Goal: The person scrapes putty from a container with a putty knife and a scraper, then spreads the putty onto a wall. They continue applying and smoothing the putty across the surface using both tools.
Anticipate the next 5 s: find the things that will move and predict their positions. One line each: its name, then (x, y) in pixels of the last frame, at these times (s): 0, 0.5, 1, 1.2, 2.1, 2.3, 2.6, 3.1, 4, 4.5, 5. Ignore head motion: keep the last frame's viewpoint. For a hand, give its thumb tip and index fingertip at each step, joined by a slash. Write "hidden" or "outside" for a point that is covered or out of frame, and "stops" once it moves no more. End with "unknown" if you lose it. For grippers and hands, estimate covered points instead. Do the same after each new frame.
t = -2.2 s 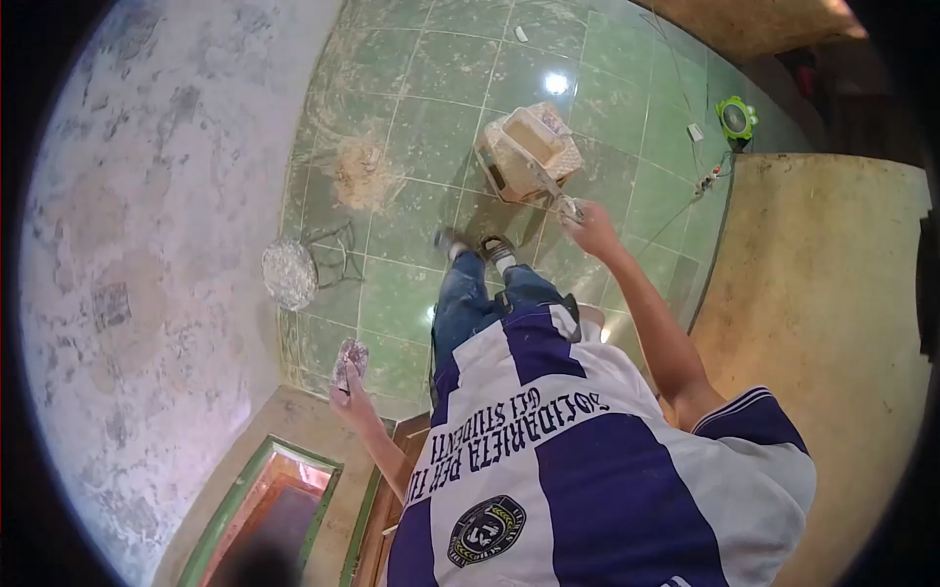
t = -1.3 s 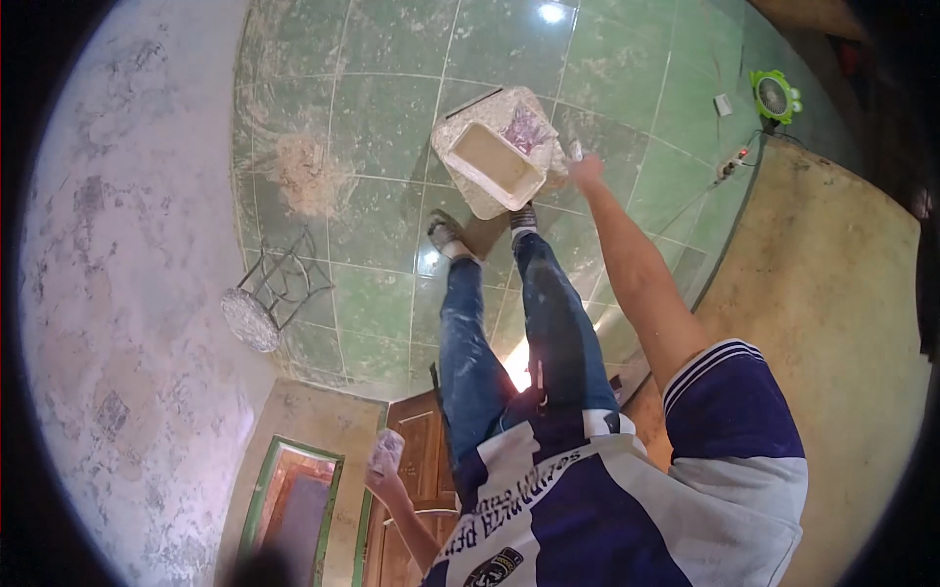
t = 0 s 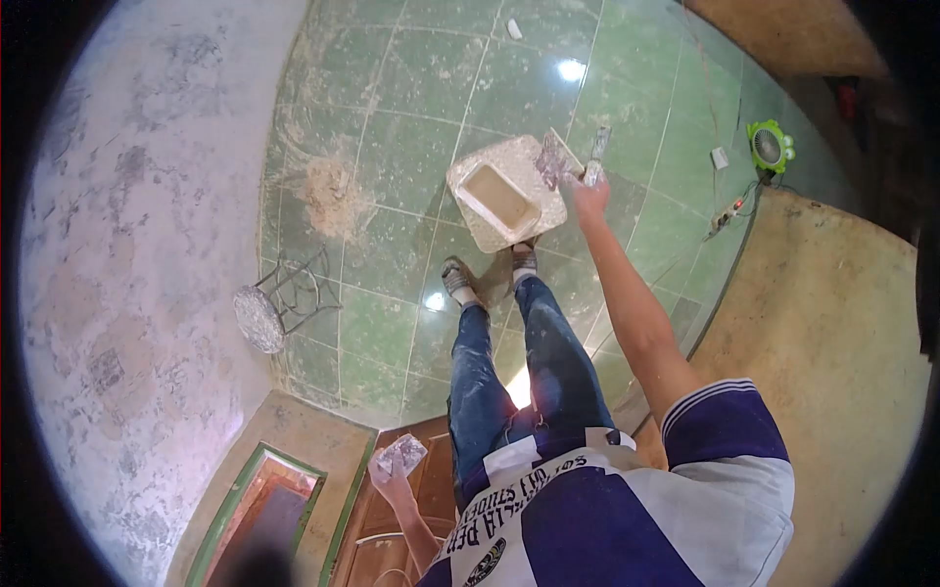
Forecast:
narrow putty knife: (596, 158) (457, 289) (269, 505) (264, 519) (278, 534) (274, 538) (267, 555) (280, 535) (308, 501) (285, 541) (278, 540)
wide red plastic scraper: (558, 160) (377, 355) (265, 515) (263, 525) (240, 518) (243, 509) (257, 532) (265, 539) (265, 544) (243, 528) (248, 535)
wide metal scraper: (402, 456) (366, 460) (320, 524) (294, 525) (290, 538) (295, 531) (302, 551) (308, 557) (303, 560) (291, 544) (299, 553)
left hand: (393, 453)/(386, 450) (354, 459)/(338, 449) (300, 519)/(287, 511) (294, 526)/(285, 520) (246, 524)/(249, 515) (251, 517)/(250, 505) (264, 541)/(253, 520) (272, 548)/(261, 529) (265, 548)/(258, 534) (250, 533)/(252, 526) (257, 539)/(257, 533)
right hand: (564, 175)/(581, 170) (432, 358)/(439, 323) (293, 522)/(282, 501) (286, 531)/(277, 514) (284, 542)/(289, 534) (285, 549)/(284, 536) (275, 561)/(255, 548) (295, 542)/(279, 534) (300, 505)/(308, 494) (297, 549)/(302, 546) (288, 547)/(293, 543)

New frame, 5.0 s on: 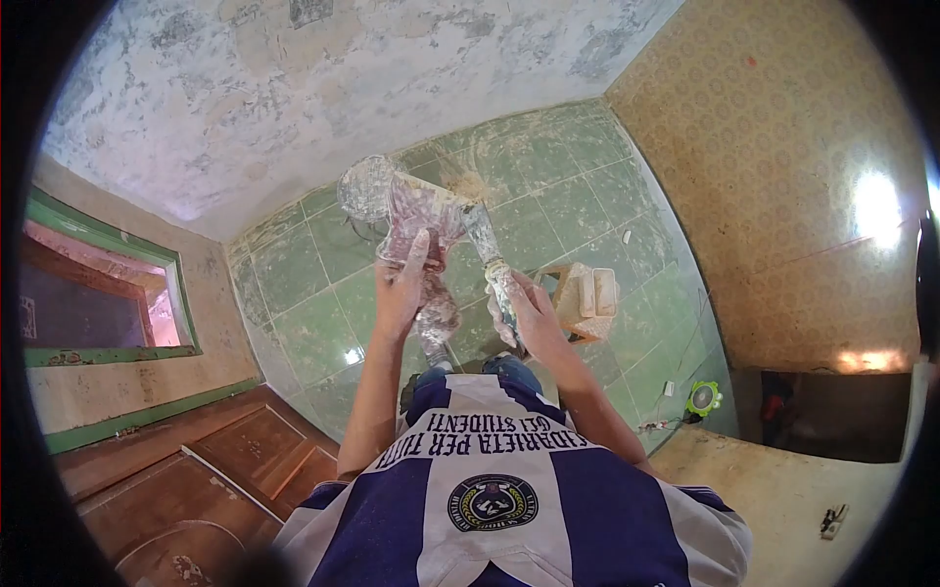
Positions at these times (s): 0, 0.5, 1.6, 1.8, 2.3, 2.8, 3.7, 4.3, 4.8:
narrow putty knife: (493, 264) (487, 272) (464, 255) (474, 264) (461, 283) (439, 275) (458, 283) (476, 255) (498, 241)
wide red plastic scraper: (425, 219) (412, 236) (414, 254) (376, 240) (370, 243) (393, 263) (379, 254) (391, 257) (428, 258)
wide metal scraper: (436, 313) (384, 333) (378, 340) (376, 328) (358, 333) (371, 353) (382, 336) (384, 328) (400, 336)
left hand: (421, 236)/(430, 236) (413, 256)/(421, 263) (408, 274)/(412, 283) (378, 256)/(385, 261) (371, 261)/(375, 268) (391, 281)/(394, 291) (382, 267)/(392, 274) (378, 293)/(388, 266) (372, 271)/(357, 247)
right hand: (506, 280)/(492, 289) (504, 285)/(492, 295) (477, 263)/(466, 283) (493, 275)/(480, 289) (476, 294)/(468, 311) (451, 286)/(445, 301) (469, 295)/(462, 308) (481, 281)/(473, 282) (473, 278)/(482, 266)

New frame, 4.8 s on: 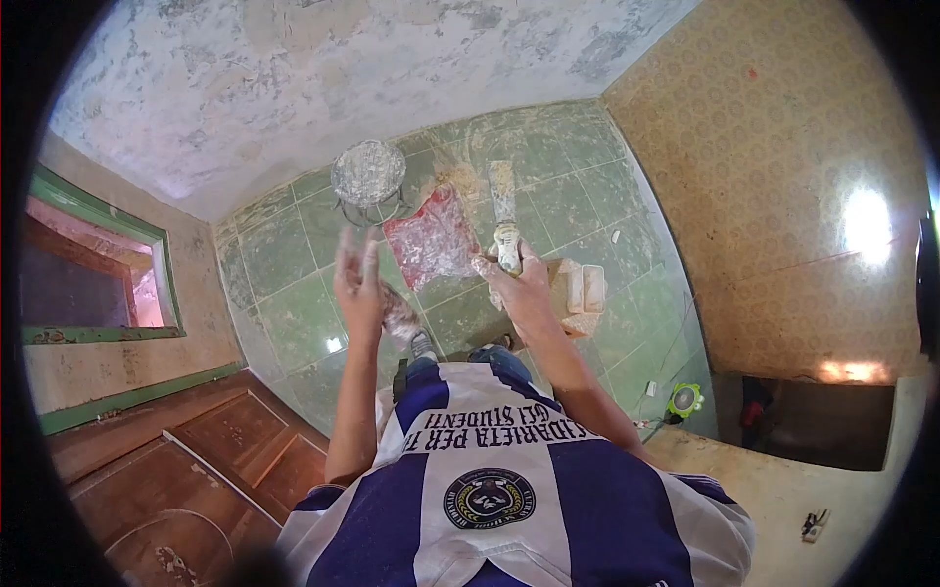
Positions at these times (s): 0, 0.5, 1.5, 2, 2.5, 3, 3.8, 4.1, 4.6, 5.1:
narrow putty knife: (505, 226) (484, 253) (474, 246) (460, 248) (448, 237) (487, 263) (442, 268) (487, 273) (489, 283) (466, 295)
wide red plastic scraper: (433, 239) (386, 227) (411, 248) (428, 281) (407, 265) (356, 236) (398, 258) (369, 256) (385, 255) (417, 265)
wide metal scraper: (399, 318) (391, 323) (395, 341) (396, 351) (373, 334) (346, 318) (374, 332) (357, 333) (369, 331) (396, 334)
left hand: (374, 250)/(359, 225) (375, 247)/(381, 239) (392, 267)/(400, 259) (420, 290)/(428, 278) (384, 265)/(396, 267) (336, 251)/(343, 240) (373, 267)/(381, 258) (350, 272)/(358, 262) (367, 266)/(375, 259) (407, 278)/(411, 273)
right hand: (478, 261)/(487, 250) (486, 276)/(487, 281) (486, 257)/(477, 279) (470, 266)/(460, 284) (472, 252)/(466, 226) (500, 278)/(498, 261) (459, 282)/(460, 257) (497, 294)/(501, 275) (498, 300)/(503, 280) (484, 311)/(487, 287)

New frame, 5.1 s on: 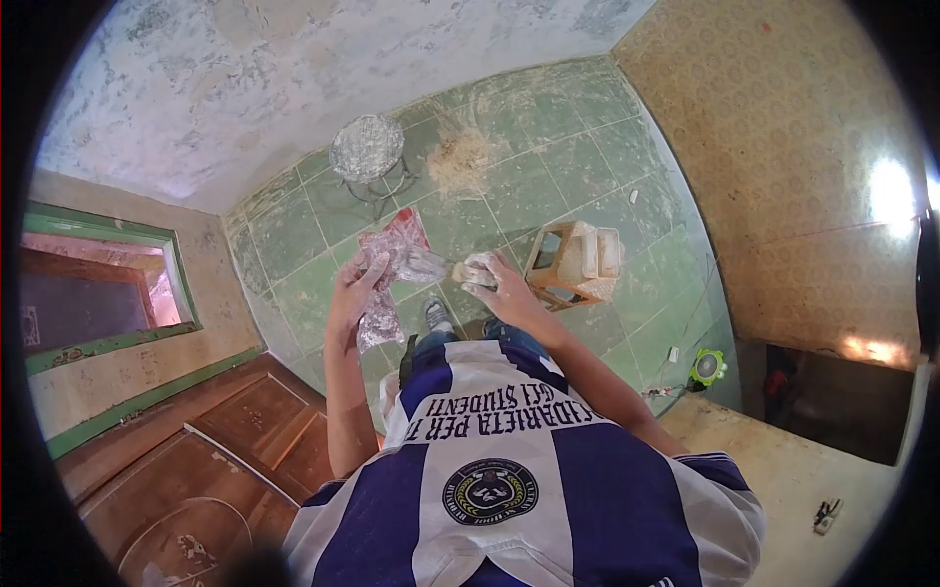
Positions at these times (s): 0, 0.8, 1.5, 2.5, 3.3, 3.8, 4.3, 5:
narrow putty knife: (452, 271) (581, 246) (621, 247) (590, 248) (504, 226) (513, 196) (550, 96) (582, 28)
wide red plastic scraper: (397, 245) (514, 240) (585, 256) (559, 254) (409, 235) (419, 189) (451, 118) (543, 15)
wide metal scraper: (379, 318) (491, 306) (579, 319) (553, 320) (403, 308) (419, 256) (472, 163) (538, 46)
left hand: (386, 259)/(391, 253) (499, 247)/(500, 241) (576, 263)/(572, 258) (546, 263)/(547, 259) (391, 253)/(398, 247) (410, 203)/(414, 199) (448, 127)/(448, 129) (535, 22)/(537, 23)
right hand: (472, 288)/(474, 263) (593, 264)/(595, 239) (633, 263)/(630, 239) (600, 261)/(596, 238) (523, 238)/(519, 225) (532, 200)/(524, 206) (564, 105)/(559, 104) (583, 37)/(577, 43)

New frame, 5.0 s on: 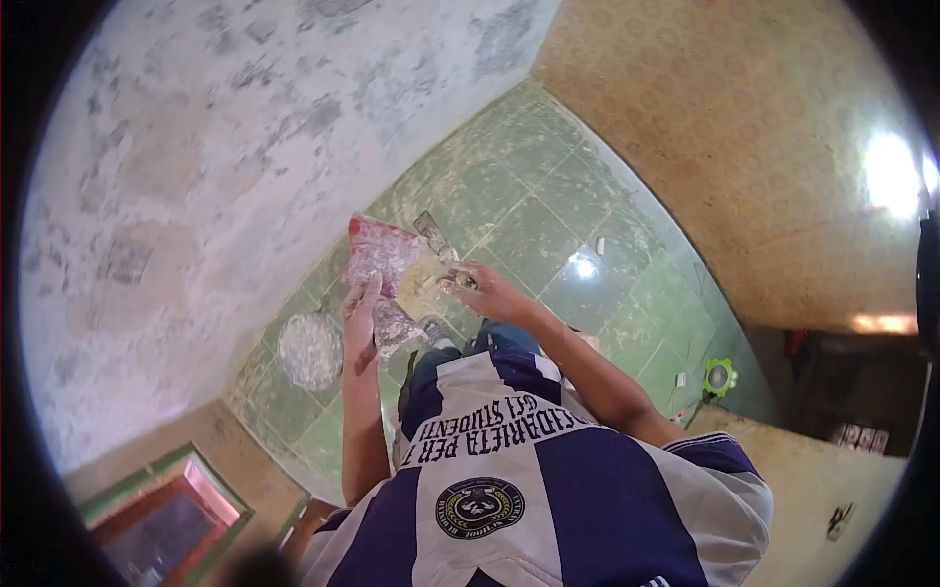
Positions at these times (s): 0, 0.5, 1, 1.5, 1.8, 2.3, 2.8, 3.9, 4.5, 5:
narrow putty knife: (442, 249) (507, 188) (625, 74) (619, 42) (624, 15) outside (595, 0) outside outside outside
wide red plastic scraper: (383, 251) (495, 157) (612, 84) (604, 56) (609, 28) (610, 13) (609, 6) outside outside outside
wide metal scraper: (394, 327) (481, 220) (605, 126) (601, 88) (607, 56) (622, 36) (633, 21) outside (551, 1) (545, 2)
left hand: (376, 280)/(380, 273) (483, 172)/(488, 179) (606, 96)/(603, 99) (597, 65)/(604, 74) (605, 44)/(609, 51) (612, 23)/(614, 25) (614, 1)/(616, 8) outside outside outside
right hand: (445, 284)/(444, 278) (497, 183)/(490, 196) (623, 96)/(614, 105) (622, 59)/(616, 68) (627, 26)/(623, 33) (628, 16)/(620, 18) (617, 17)/(610, 21) outside outside outside

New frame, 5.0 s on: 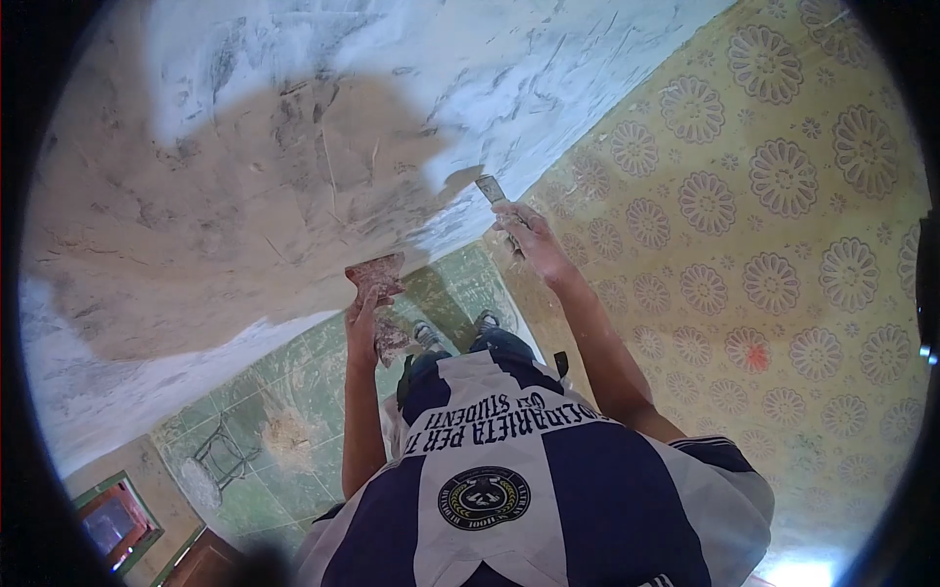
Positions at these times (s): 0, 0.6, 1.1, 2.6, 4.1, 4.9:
narrow putty knife: (501, 204) (501, 211) (455, 263) (434, 405) (205, 467) (173, 440)
wide red plastic scraper: (376, 277) (369, 282) (374, 277) (391, 462) (224, 524) (152, 434)
wide metal scraper: (389, 339) (387, 343) (382, 351) (443, 491) (258, 553) (179, 472)
left hand: (373, 291)/(385, 285) (369, 299)/(379, 293) (370, 301)/(368, 292) (385, 484)/(381, 469) (221, 536)/(221, 528) (155, 446)/(155, 435)
right hand: (502, 222)/(495, 214) (507, 242)/(498, 222) (489, 285)/(475, 259) (467, 399)/(446, 391) (222, 481)/(216, 468) (180, 459)/(183, 445)

